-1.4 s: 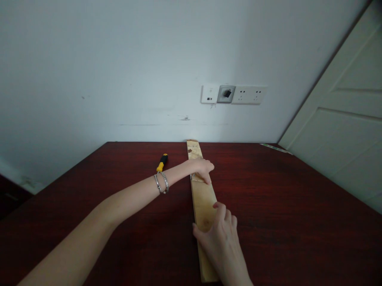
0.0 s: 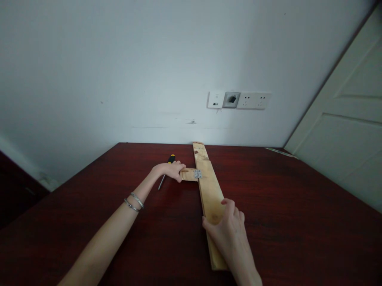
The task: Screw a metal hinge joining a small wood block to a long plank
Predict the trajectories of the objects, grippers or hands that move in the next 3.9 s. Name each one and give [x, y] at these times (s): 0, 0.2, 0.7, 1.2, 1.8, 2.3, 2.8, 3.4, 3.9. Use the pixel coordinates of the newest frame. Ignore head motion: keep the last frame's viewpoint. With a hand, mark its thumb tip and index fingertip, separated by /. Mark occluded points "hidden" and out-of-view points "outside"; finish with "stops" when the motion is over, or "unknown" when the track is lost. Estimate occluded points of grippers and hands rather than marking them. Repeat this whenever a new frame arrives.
long wooden plank: [209, 191] [214, 191] [271, 182] [309, 186] [305, 186] [303, 186] [302, 187] [297, 188] [298, 187]
small hinged wood block: [189, 175] [191, 174] [228, 169] [256, 172] [254, 174] stops
left hand: [180, 183]/[186, 171] [184, 185]/[188, 171] [227, 181]/[227, 165] [258, 183]/[254, 169] [257, 183]/[251, 171] [257, 184]/[252, 172] [255, 185]/[251, 171] [232, 166]/[231, 157] [176, 145]/[177, 143]
right hand: [209, 216]/[221, 205] [213, 215]/[225, 205] [266, 214]/[283, 206] [303, 218]/[320, 212] [303, 216]/[317, 210] [301, 216]/[315, 210] [299, 216]/[314, 210] [294, 214]/[310, 201] [251, 176]/[258, 163]

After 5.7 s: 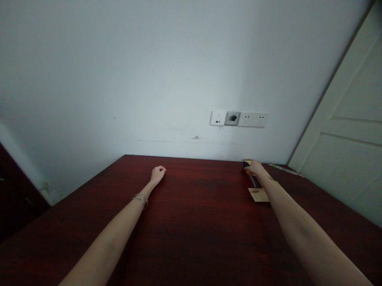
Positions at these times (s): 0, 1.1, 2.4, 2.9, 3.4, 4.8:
long wooden plank: [285, 199] [285, 199] [285, 199] [285, 199] [285, 199] [298, 210]
left hand: [163, 170]/[167, 171] [164, 170]/[167, 171] [168, 175]/[171, 172] [168, 175]/[172, 172] [177, 168]/[180, 165] [266, 204]/[260, 189]
right hand: [247, 167]/[249, 167] [246, 169]/[247, 167] [212, 177]/[214, 176] [212, 177]/[213, 176] [252, 173]/[254, 163] [303, 235]/[319, 223]

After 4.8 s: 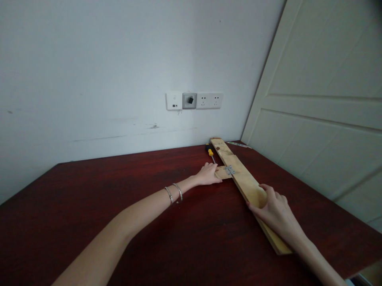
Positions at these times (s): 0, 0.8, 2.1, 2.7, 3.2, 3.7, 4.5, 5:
long wooden plank: [245, 182] [184, 204] [173, 206] [177, 209] stops
small hinged wood block: [223, 172] [158, 194] [148, 199] [148, 198] [147, 200] [145, 202] stops
yellow and black screwdriver: [211, 153] [211, 153] [211, 153] [211, 153] [211, 156] [198, 156] [158, 154] [156, 163]
left hand: [223, 182]/[219, 169] [151, 212]/[161, 189] [140, 217]/[151, 189] [139, 218]/[151, 189] [139, 219]/[152, 193] [142, 197]/[145, 194] [144, 189]/[145, 192] [144, 195]/[144, 195]
right hand: [250, 201]/[260, 187] [185, 238]/[196, 214] [170, 244]/[181, 219] [195, 177]/[206, 165] [207, 151]/[213, 152] unknown

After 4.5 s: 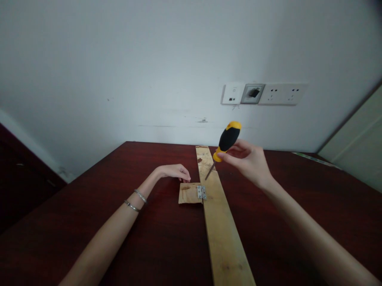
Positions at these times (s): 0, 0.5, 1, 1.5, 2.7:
yellow and black screwdriver: [220, 151] [212, 159] [211, 160] [212, 160] [207, 162]
right hand: [219, 156]/[220, 149] [212, 165]/[211, 155] [211, 164]/[211, 157] [211, 163]/[211, 155] [211, 165]/[209, 150]

